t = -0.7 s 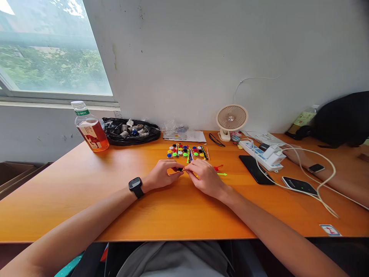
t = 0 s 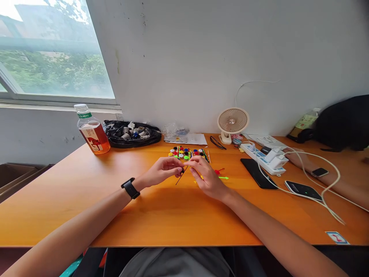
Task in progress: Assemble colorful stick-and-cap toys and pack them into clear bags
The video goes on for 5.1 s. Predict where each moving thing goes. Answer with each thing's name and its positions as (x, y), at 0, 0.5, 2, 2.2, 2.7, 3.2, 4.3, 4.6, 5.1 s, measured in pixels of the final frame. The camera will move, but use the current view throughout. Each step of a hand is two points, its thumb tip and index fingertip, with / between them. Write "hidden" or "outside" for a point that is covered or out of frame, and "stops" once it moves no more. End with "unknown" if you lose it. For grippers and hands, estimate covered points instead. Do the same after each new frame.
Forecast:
black stick-and-cap toy: (182, 172) (180, 170) (178, 162) (180, 163) (179, 158) (180, 161) (177, 162) (177, 161) (169, 160)
left hand: (183, 170)/(183, 169) (180, 168)/(178, 166) (179, 162)/(176, 161) (180, 163)/(177, 162) (179, 160)/(176, 158) (180, 162)/(177, 161) (179, 164)/(176, 162) (178, 163)/(175, 161) (169, 153)/(171, 157)
right hand: (192, 170)/(184, 165) (198, 162)/(201, 177) (186, 171)/(183, 162) (184, 170)/(180, 159) (193, 156)/(188, 162) (192, 157)/(184, 159) (209, 146)/(210, 172) (205, 149)/(206, 174) (198, 155)/(201, 164)

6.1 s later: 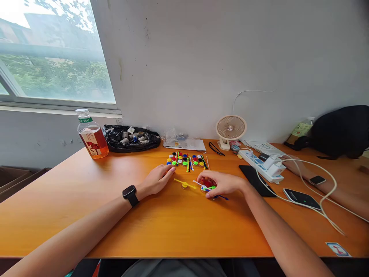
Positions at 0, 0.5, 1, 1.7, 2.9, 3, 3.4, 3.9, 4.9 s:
yellow stick-and-cap toy: (184, 185) (176, 186) stops
red stick-and-cap toy: (208, 182) (187, 179) stops
white stick-and-cap toy: (204, 187) (182, 183) stops
blue stick-and-cap toy: (215, 195) hidden hidden (195, 190) stops
green stick-and-cap toy: (212, 189) (194, 185) (197, 188) (200, 191) stops
clear plastic bag: (171, 135) (171, 135) (171, 135) (171, 135) (176, 137) (175, 135) (177, 135) (177, 133) (175, 144)
left hand: (176, 170)/(178, 174) (184, 200)/(189, 174) (186, 190)/(187, 181) (183, 187)/(185, 181) (175, 132)/(173, 133) (173, 129)/(171, 129) (173, 123)/(170, 127) (172, 131)/(166, 138) (170, 135)/(166, 143)
right hand: (206, 197)/(199, 185) (187, 187)/(186, 178) (186, 175)/(186, 177) (191, 172)/(195, 180) (192, 170)/(192, 176) (193, 165)/(191, 166) (183, 144)/(185, 128) (183, 135)/(187, 139) (188, 154)/(181, 138)

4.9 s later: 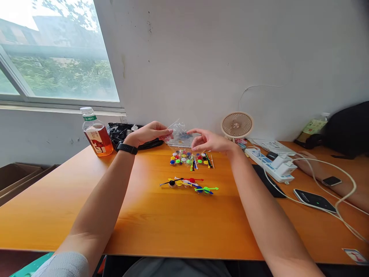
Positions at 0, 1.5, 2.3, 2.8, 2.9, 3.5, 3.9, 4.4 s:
clear plastic bag: (180, 142) (187, 155) (180, 154) (178, 152) (178, 153) (170, 150) (171, 148) (176, 153)
left hand: (174, 131)/(170, 141) (190, 137)/(193, 140) (182, 143)/(184, 144) (181, 146)/(183, 149) (181, 146)/(182, 149) (178, 138)/(177, 142) (175, 138)/(175, 143) (175, 138)/(174, 144)
right hand: (193, 152)/(186, 136) (197, 137)/(192, 126) (192, 139)/(189, 128) (191, 140)/(188, 133) (191, 139)/(190, 137) (194, 136)/(193, 141) (194, 181)/(192, 177) (192, 182)/(191, 180)

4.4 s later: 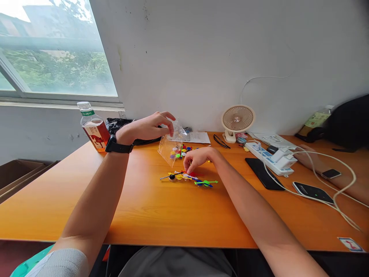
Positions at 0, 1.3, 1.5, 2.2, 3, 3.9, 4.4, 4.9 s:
black stick-and-cap toy: (172, 176) (172, 176) (172, 176) (172, 176) (170, 177) (168, 140) (174, 135) (166, 153)
red stick-and-cap toy: (190, 173) (182, 137) (182, 133) (180, 144) (162, 152) (155, 153) (161, 156) (160, 158)
clear plastic bag: (172, 146) (169, 150) (173, 149) (175, 151) (162, 146) (156, 149) (165, 152) (165, 152)
left hand: (171, 131)/(171, 137) (172, 135)/(174, 141) (170, 137)/(176, 141) (174, 138)/(176, 142) (166, 134)/(165, 136) (161, 135)/(165, 135) (167, 137)/(170, 139) (168, 136)/(172, 138)
right hand: (190, 175)/(189, 173) (187, 134)/(183, 136) (188, 129)/(185, 130) (183, 134)/(183, 131) (171, 179)/(169, 175) (173, 135)/(170, 138) (177, 125)/(176, 127) (176, 132)/(173, 133)

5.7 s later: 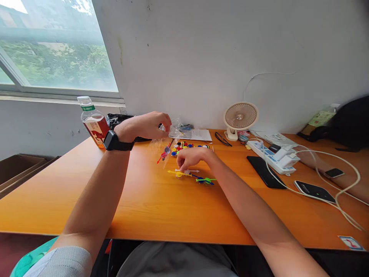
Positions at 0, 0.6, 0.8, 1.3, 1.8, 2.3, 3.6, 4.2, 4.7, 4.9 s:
yellow stick-and-cap toy: (179, 174) (179, 174) (179, 174) (179, 174) (180, 175) (189, 131) (159, 146) (157, 146) (164, 153) (169, 152)
red stick-and-cap toy: (164, 155) (167, 154) (171, 154) (169, 154) (167, 155) (168, 154) (166, 154) (163, 152) (170, 159) (175, 156)
white stick-and-cap toy: (187, 172) (196, 116) (182, 124) (165, 151) (163, 151) (163, 151) hidden hidden hidden hidden
blue stick-and-cap toy: (201, 180) (201, 180) (201, 180) (201, 180) (201, 180) (201, 180) (201, 180) (200, 179) (184, 124) (176, 136)
clear plastic bag: (163, 146) (167, 147) (171, 146) (169, 146) (166, 146) (166, 146) (163, 146) (161, 145) (166, 153) (170, 150)
left hand: (164, 134)/(167, 136) (169, 136)/(170, 136) (171, 136)/(173, 137) (169, 135)/(170, 137) (166, 136)/(170, 135) (168, 137)/(169, 138) (165, 135)/(167, 137) (166, 135)/(168, 137) (171, 140)/(172, 142) (174, 139)/(176, 142)
right hand: (183, 171)/(184, 170) (198, 110)/(198, 115) (183, 118)/(183, 122) (183, 129)/(184, 134) (175, 176)/(177, 172) (189, 128)/(192, 128) (182, 138)/(185, 139) (191, 182)/(191, 175) (190, 117)/(191, 120) (178, 124)/(181, 127)

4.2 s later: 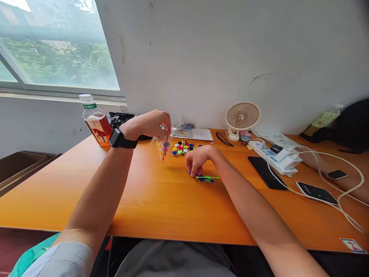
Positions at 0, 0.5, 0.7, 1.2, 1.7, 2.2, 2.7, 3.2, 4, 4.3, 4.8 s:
black stick-and-cap toy: (167, 145) (173, 151) (176, 147) (180, 147) (179, 151) (177, 155) (172, 155) (171, 154) (170, 153) (171, 151) (175, 145)
yellow stick-and-cap toy: (159, 145) (165, 152) (171, 150) (174, 150) hidden hidden hidden hidden hidden hidden hidden
red stick-and-cap toy: (164, 151) (171, 157) (176, 155) (177, 154) (180, 154) (180, 161) (173, 157) (171, 157) hidden hidden (175, 149)
blue stick-and-cap toy: (201, 178) (186, 123) (178, 134) (170, 143) (172, 147) (168, 152) (162, 152) (161, 154) (163, 154) (162, 153) (167, 145)
green stick-and-cap toy: (209, 178) (209, 178) (209, 178) (209, 178) (209, 178) (209, 178) (207, 178) (197, 172) (178, 147) (177, 148) (179, 142)
clear plastic bag: (162, 144) (167, 152) (171, 149) (173, 147) (175, 147) (175, 151) (167, 152) (167, 153) (169, 150) (168, 150) (172, 145)
left hand: (167, 134)/(170, 136) (172, 139)/(174, 141) (176, 138)/(177, 140) (176, 134)/(175, 136) (174, 129)/(174, 126) (173, 142)/(174, 136) (169, 145)/(162, 142) (166, 141)/(160, 144) (164, 140)/(158, 142) (164, 137)/(158, 140) (172, 123)/(168, 134)
right hand: (192, 181)/(192, 174) (192, 115)/(192, 119) (180, 122)/(182, 125) (177, 131)/(179, 140) (181, 141)/(182, 146) (180, 145)/(179, 146) (204, 181)/(199, 169) (191, 174)/(190, 169) (176, 140)/(173, 144) (174, 144)/(174, 146) (180, 133)/(177, 135)

